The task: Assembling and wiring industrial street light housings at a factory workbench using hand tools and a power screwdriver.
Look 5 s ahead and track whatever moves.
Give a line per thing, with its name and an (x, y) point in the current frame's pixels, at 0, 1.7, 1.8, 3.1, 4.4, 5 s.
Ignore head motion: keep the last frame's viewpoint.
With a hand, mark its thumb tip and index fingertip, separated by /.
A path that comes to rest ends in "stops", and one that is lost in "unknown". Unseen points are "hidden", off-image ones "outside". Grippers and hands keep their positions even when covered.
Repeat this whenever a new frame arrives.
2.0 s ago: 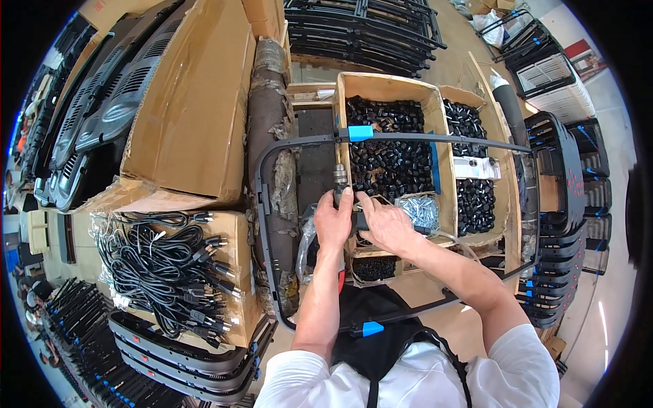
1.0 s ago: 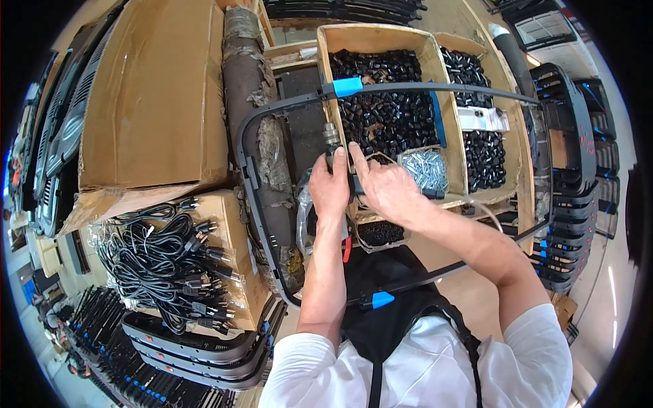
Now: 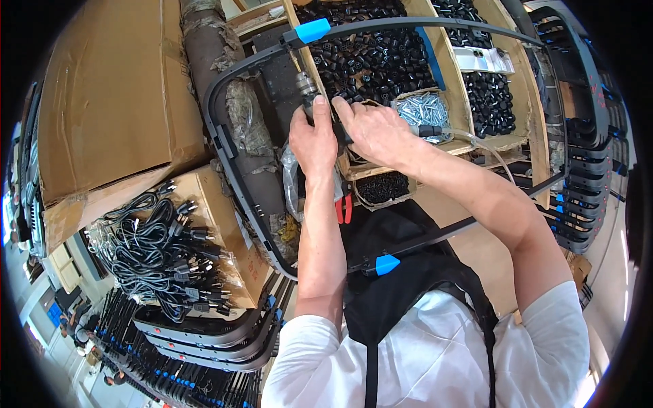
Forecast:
black pneumatic drill: (332, 122) (329, 124) (329, 124) (361, 133) (352, 114) (352, 110)
left hand: (320, 98)/(317, 108) (317, 97)/(319, 108) (316, 97)/(318, 108) (351, 106)/(337, 122) (347, 83)/(315, 103) (346, 75)/(313, 93)
right hand: (360, 139)/(343, 101) (354, 129)/(348, 111) (352, 128)/(348, 112) (382, 146)/(373, 123) (366, 128)/(360, 88) (363, 121)/(352, 91)

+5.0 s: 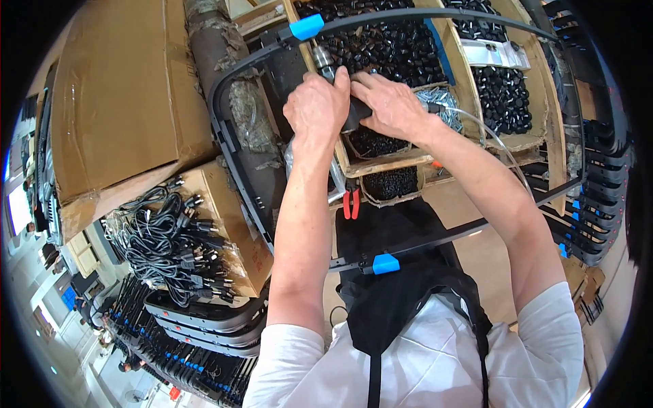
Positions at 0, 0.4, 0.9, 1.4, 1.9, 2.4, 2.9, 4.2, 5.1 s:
black pneumatic drill: (353, 106) (356, 111) (360, 116) (395, 292) (384, 287) (384, 277) (381, 274) (393, 277) (393, 265)
left hand: (344, 71)/(314, 90) (346, 74)/(317, 90) (350, 83)/(321, 98) (393, 287)/(388, 271) (374, 273)/(373, 267) (372, 260)/(371, 257) (370, 257)/(367, 253) (385, 260)/(385, 258) (384, 247)/(378, 243)
right hand: (365, 117)/(352, 87) (367, 115)/(355, 92) (373, 120)/(360, 98) (411, 299)/(406, 288) (392, 295)/(392, 276) (390, 287)/(392, 267) (390, 284)/(388, 265) (402, 285)/(404, 272) (401, 277)/(405, 256)

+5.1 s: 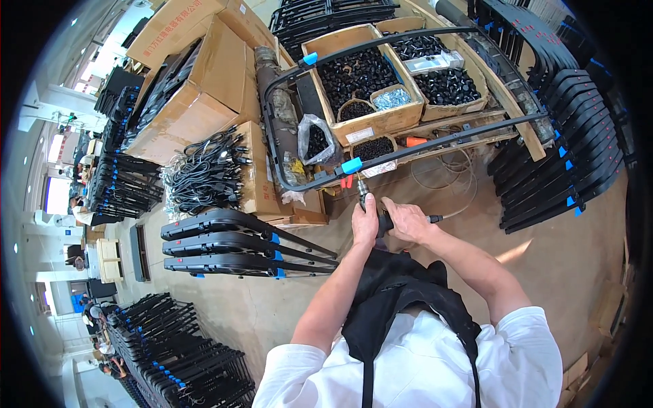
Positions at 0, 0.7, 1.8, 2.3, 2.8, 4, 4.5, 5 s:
black pneumatic drill: (381, 219) (378, 224) (469, 240) (464, 256) (368, 213) (345, 207) (349, 204) (349, 203)
black metal frame with blue clips: (362, 46) (362, 46) (360, 64) (361, 21) (348, 37) stops
left hand: (368, 195)/(369, 205) (378, 200)/(365, 205) outside (335, 19)/(328, 17) (352, 183)/(362, 200) (339, 181)/(341, 197) stops
right hand: (391, 233)/(386, 200) (391, 233)/(383, 215) (469, 262)/(476, 244) (459, 279)/(469, 258) (388, 233)/(376, 202) (355, 219)/(349, 191) stops

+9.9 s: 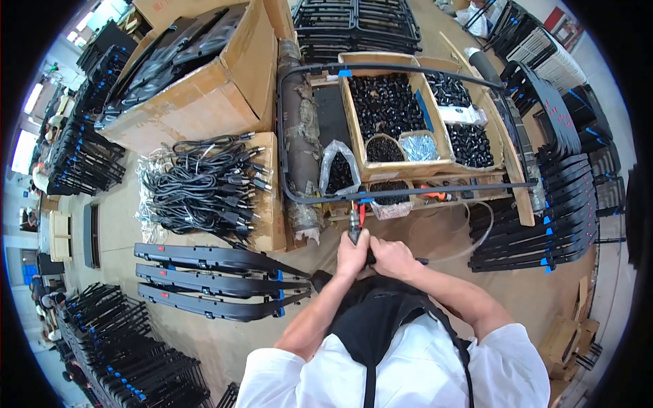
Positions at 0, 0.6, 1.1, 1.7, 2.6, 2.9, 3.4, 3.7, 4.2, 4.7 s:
black pneumatic drill: (366, 248) (363, 250) (370, 246) (367, 249) (381, 268) (473, 218) (490, 196) stops
black metal frame with blue clips: (393, 67) (393, 67) (393, 67) (393, 67) (393, 67) (393, 67) (401, 80) (383, 83) outside (422, 144)
left hand: (367, 232)/(358, 238) (364, 229)/(359, 235) (369, 231)/(356, 236) (365, 232)/(355, 237) (374, 254)/(367, 257) (396, 226)/(393, 229) (392, 202)/(395, 206) (398, 200)/(400, 207) (411, 156)/(418, 159) (261, 210)/(289, 191)
right hand: (373, 265)/(374, 244) (374, 263)/(375, 244) (372, 263)/(372, 240) (373, 263)/(368, 243) (392, 281)/(389, 260) (467, 235)/(474, 223) (486, 194)/(481, 190) (412, 76)/(416, 71) (464, 1)/outside (500, 183)/(504, 176)

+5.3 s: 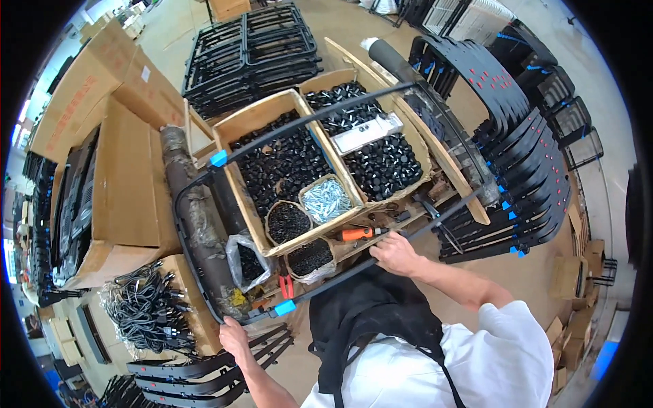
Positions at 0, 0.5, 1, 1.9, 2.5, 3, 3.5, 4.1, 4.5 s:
black metal frame with blue clips: (301, 121) (305, 116) (331, 106) stops
black threaded foot knob: hidden hidden (342, 172) (400, 78) (404, 79) stops
black threaded foot knob: hidden hidden (377, 189) (466, 199) (491, 190) (483, 185) (483, 183) (484, 191) (483, 195)
left hand: (228, 316)/(235, 330) (217, 311)/(219, 331) (353, 179)/(351, 178) (403, 78)/(401, 74) (405, 80)/(408, 75) (403, 76)/(408, 75) (408, 78)/(409, 74) stops
right hand: (379, 260)/(381, 254) (380, 190)/(377, 187) (384, 197)/(381, 194) (468, 204)/(465, 198) (490, 196)/(491, 186) (484, 193)/(484, 182) (480, 182)/(485, 183) (478, 189)/(491, 192) (478, 199)/(491, 195)

